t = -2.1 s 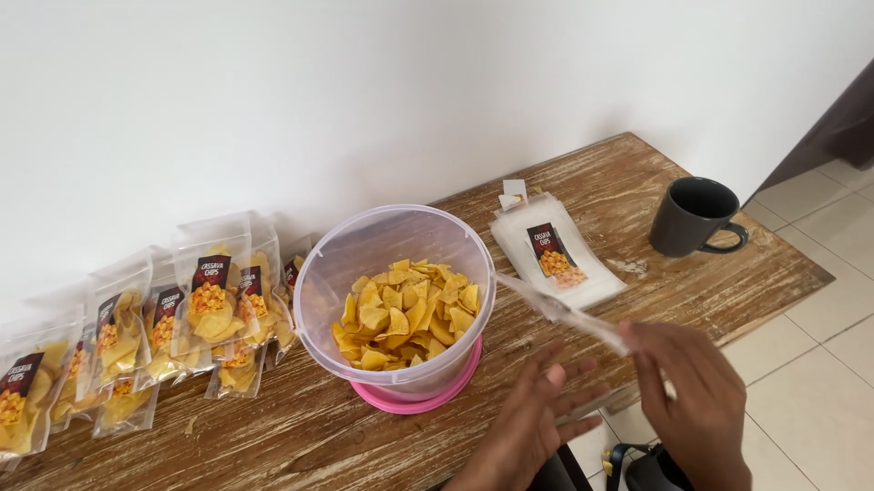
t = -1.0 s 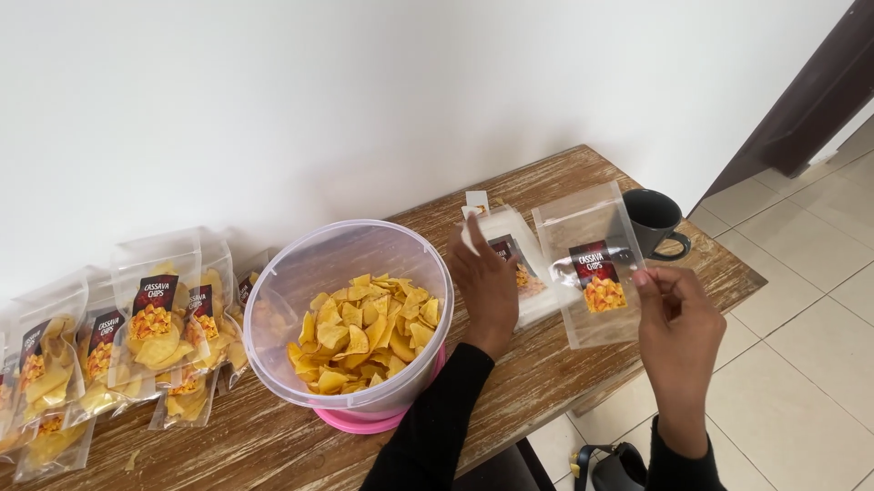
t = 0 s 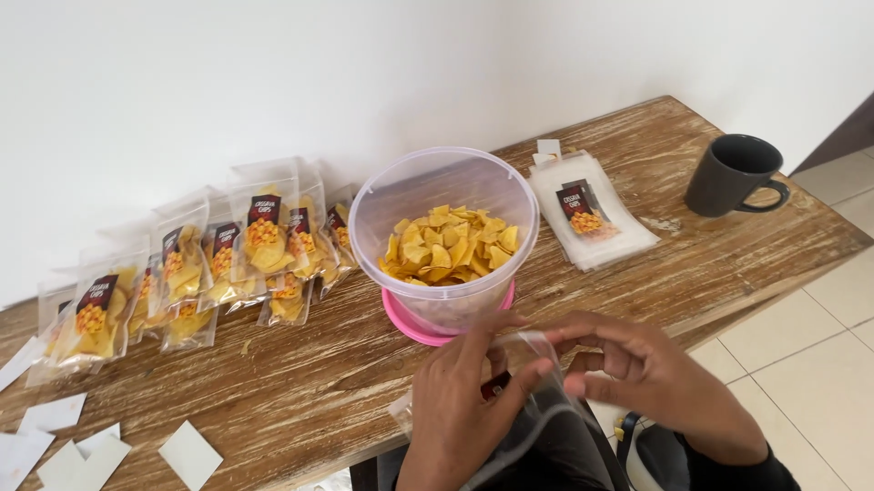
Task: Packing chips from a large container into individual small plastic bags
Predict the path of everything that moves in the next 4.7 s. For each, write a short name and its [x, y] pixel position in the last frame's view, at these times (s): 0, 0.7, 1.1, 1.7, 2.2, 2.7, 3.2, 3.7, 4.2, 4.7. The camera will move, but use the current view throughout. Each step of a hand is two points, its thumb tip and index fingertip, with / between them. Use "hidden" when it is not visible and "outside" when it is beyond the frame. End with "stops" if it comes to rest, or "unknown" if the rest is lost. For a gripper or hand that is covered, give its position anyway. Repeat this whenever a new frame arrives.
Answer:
clear labeled zip bag: [498, 389] [465, 383] [468, 389] [464, 372] [464, 403] [420, 340] [454, 361] [435, 368] [328, 166] [300, 159]
left hand: [547, 364]/[520, 321] [498, 420]/[507, 416] [491, 426]/[504, 423] [490, 415]/[484, 396] [480, 435]/[482, 461] [471, 386]/[472, 406] [516, 404]/[514, 409] [536, 363]/[557, 345] [408, 170]/[346, 96] [363, 168]/[311, 105]
right hand: [564, 386]/[533, 343] [499, 418]/[515, 398] [504, 426]/[514, 395] [486, 422]/[475, 382] [520, 417]/[523, 420] [514, 446]/[487, 397] [524, 476]/[483, 367] [541, 476]/[500, 411] [425, 167]/[375, 123] [424, 273]/[398, 258]

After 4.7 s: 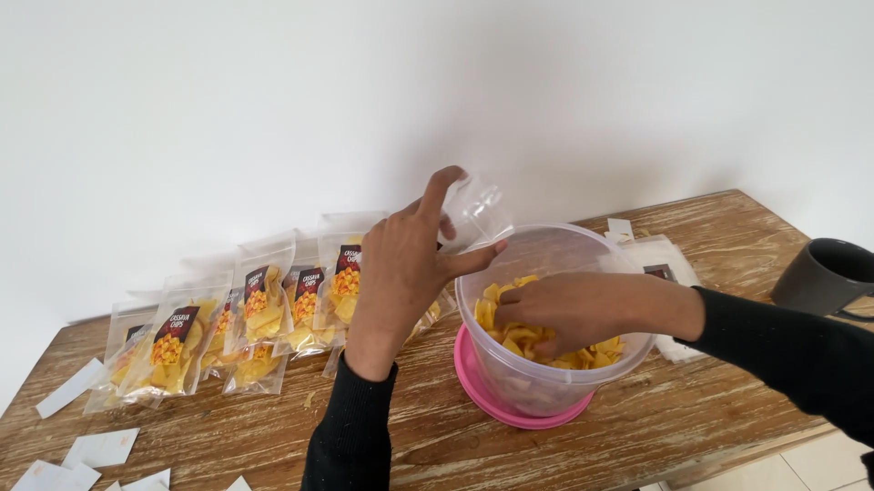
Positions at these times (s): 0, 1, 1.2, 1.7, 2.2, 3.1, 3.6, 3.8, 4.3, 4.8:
clear labeled zip bag: [444, 235] [477, 281] [478, 279] [474, 276] [471, 267] [457, 285] [458, 298] [467, 305] [470, 301] [485, 284]
handful of yellow chips: hidden [572, 249] [567, 242] [550, 238] [490, 258] [469, 291] [483, 302] hidden hidden hidden
handful of yellow chips: hidden hidden hidden hidden hidden hidden [552, 317] [574, 242] [547, 265] [501, 272]
left hand: [508, 251]/[462, 185] [536, 312]/[515, 226] [549, 302]/[520, 220] [555, 283]/[506, 207] [534, 275]/[481, 207] [512, 304]/[447, 233] [510, 324]/[465, 243] [526, 331]/[488, 242] [557, 310]/[510, 233] [538, 307]/[490, 242]
right hand: [533, 359]/[500, 338] [567, 265]/[549, 228] [559, 254]/[558, 216] [580, 239]/[557, 221] [563, 224]/[524, 208] [545, 361]/[492, 353] [566, 322]/[540, 303] [591, 255]/[568, 217] [572, 265]/[542, 254] [571, 218]/[545, 225]

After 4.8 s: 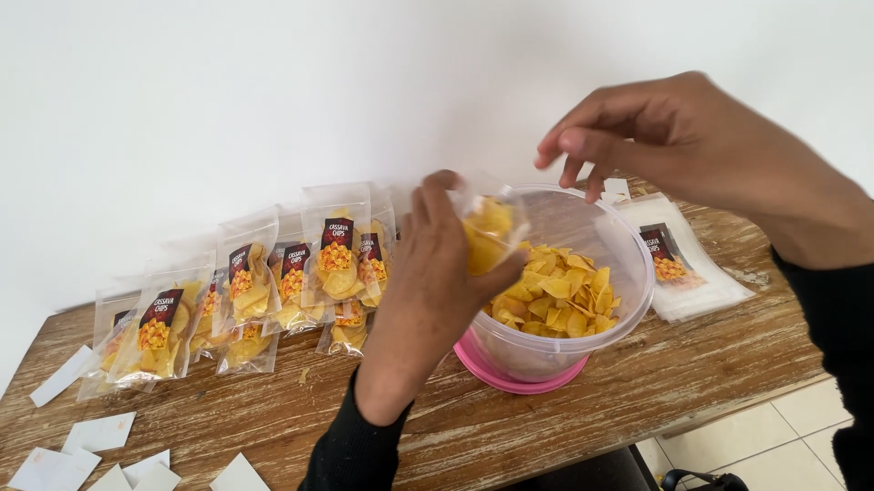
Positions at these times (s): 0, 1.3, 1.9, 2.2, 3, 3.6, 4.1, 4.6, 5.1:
clear labeled zip bag: [471, 243] [457, 249] [437, 272] [436, 274] [452, 258] [474, 228] [502, 285] [501, 437] [503, 442]
handful of yellow chips: hidden [536, 279] [554, 196] [532, 210] [546, 206] [489, 205] hidden hidden hidden
left hand: [528, 264]/[475, 198] [518, 280]/[463, 204] [518, 283]/[473, 190] [527, 268]/[483, 194] [542, 264]/[482, 185] [529, 243]/[465, 175] [566, 303]/[482, 229] outside/[377, 415] [520, 454]/[503, 420]
right hand: [561, 165]/[533, 176] [548, 282]/[516, 265] [570, 173]/[535, 161] [530, 197]/[518, 197] [553, 193]/[525, 182] [527, 160]/[491, 160] [560, 304]/[531, 290] [580, 428]/[529, 429] [552, 454]/[532, 432]

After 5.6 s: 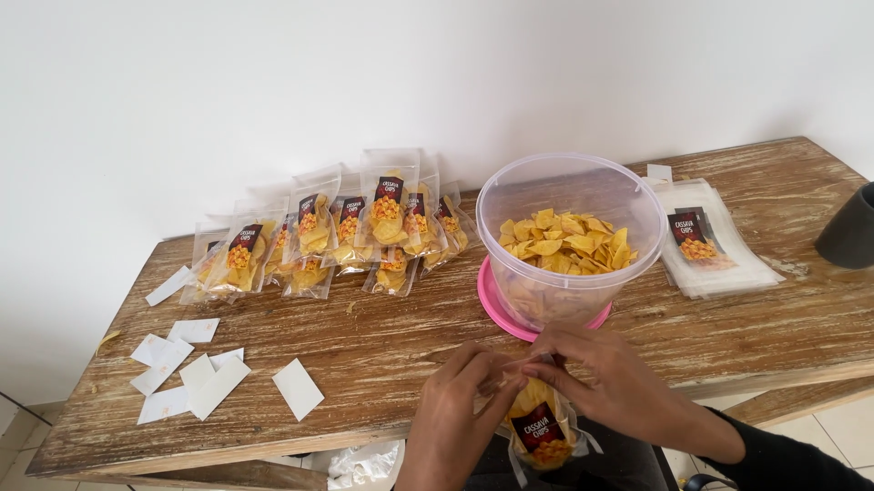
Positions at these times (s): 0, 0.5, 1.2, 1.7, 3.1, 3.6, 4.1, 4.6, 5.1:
clear labeled zip bag: [538, 420] [522, 407] [488, 401] [460, 393] [249, 245] [272, 229] stops
clear labeled zip bag: [696, 239] [696, 239] [696, 239] [696, 239] [696, 239] [696, 239] [696, 239] [749, 206] outside
left hand: [524, 381]/[517, 363] [468, 400]/[469, 395] [433, 387]/[430, 399] [400, 389]/[391, 366] [209, 219]/[194, 223] [389, 270]/[365, 235] [725, 308]/[733, 258] [722, 250]/[681, 241] [814, 260]/[815, 267]
right hand: [527, 373]/[525, 367] [528, 369]/[511, 374] [480, 360]/[468, 371] [450, 371]/[442, 369] [241, 225]/[273, 188] [439, 271]/[430, 216] [702, 285]/[702, 276] [738, 254]/[734, 242] [861, 292]/outside

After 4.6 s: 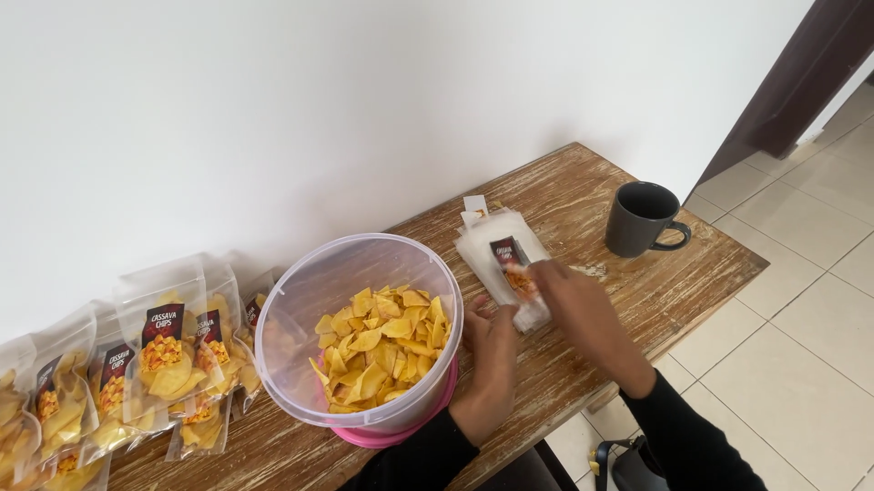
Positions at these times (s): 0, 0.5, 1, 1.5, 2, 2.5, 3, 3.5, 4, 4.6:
clear labeled zip bag: [516, 270] [571, 333] [599, 304] [617, 307] [611, 309] [629, 314] [667, 323] [552, 302] [574, 279] [628, 294]
left hand: [516, 308]/[488, 296] [573, 325]/[582, 321] [600, 359]/[592, 311] [608, 374]/[615, 323] [612, 375]/[623, 331] [610, 376]/[606, 322] [616, 379]/[591, 385] [566, 387]/[566, 384] [581, 378]/[579, 375] [613, 410]/[645, 411]
right hand: [539, 292]/[532, 281] [618, 342]/[620, 285] [599, 385]/[593, 349] [603, 398]/[619, 339] [610, 400]/[614, 356] [609, 384]/[611, 365] [601, 382]/[615, 387] [610, 391]/[602, 369] [579, 428]/[581, 323] [625, 436]/[651, 320]

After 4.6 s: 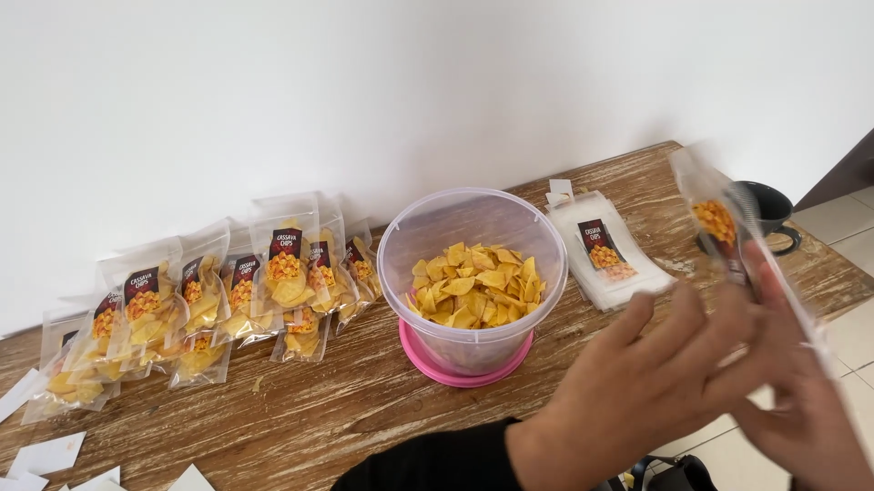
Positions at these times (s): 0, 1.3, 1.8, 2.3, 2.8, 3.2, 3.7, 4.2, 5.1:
clear labeled zip bag: [740, 252] [383, 188] [399, 223] [395, 221] [323, 151] [345, 181] [390, 208] [395, 226] [374, 233]
handful of yellow chips: hidden [478, 233] [471, 157] [441, 171] hidden hidden hidden hidden hidden
handful of yellow chips: hidden hidden hidden hidden hidden hidden [472, 238] [455, 170] [384, 210]
left hand: [723, 337]/[763, 333] [418, 218]/[374, 154] [470, 234]/[411, 177] [472, 218]/[404, 162] [377, 160]/[305, 119] [388, 177]/[337, 126] [433, 239]/[387, 165] [458, 242]/[404, 165] [415, 224]/[381, 176]
right hand: [709, 391]/[762, 278] [473, 251]/[456, 226] [466, 160]/[469, 127] [468, 173]/[448, 143] [465, 202]/[447, 196] [468, 306]/[438, 276] [469, 243]/[455, 229] [447, 173]/[456, 157] [386, 119]/[387, 81]

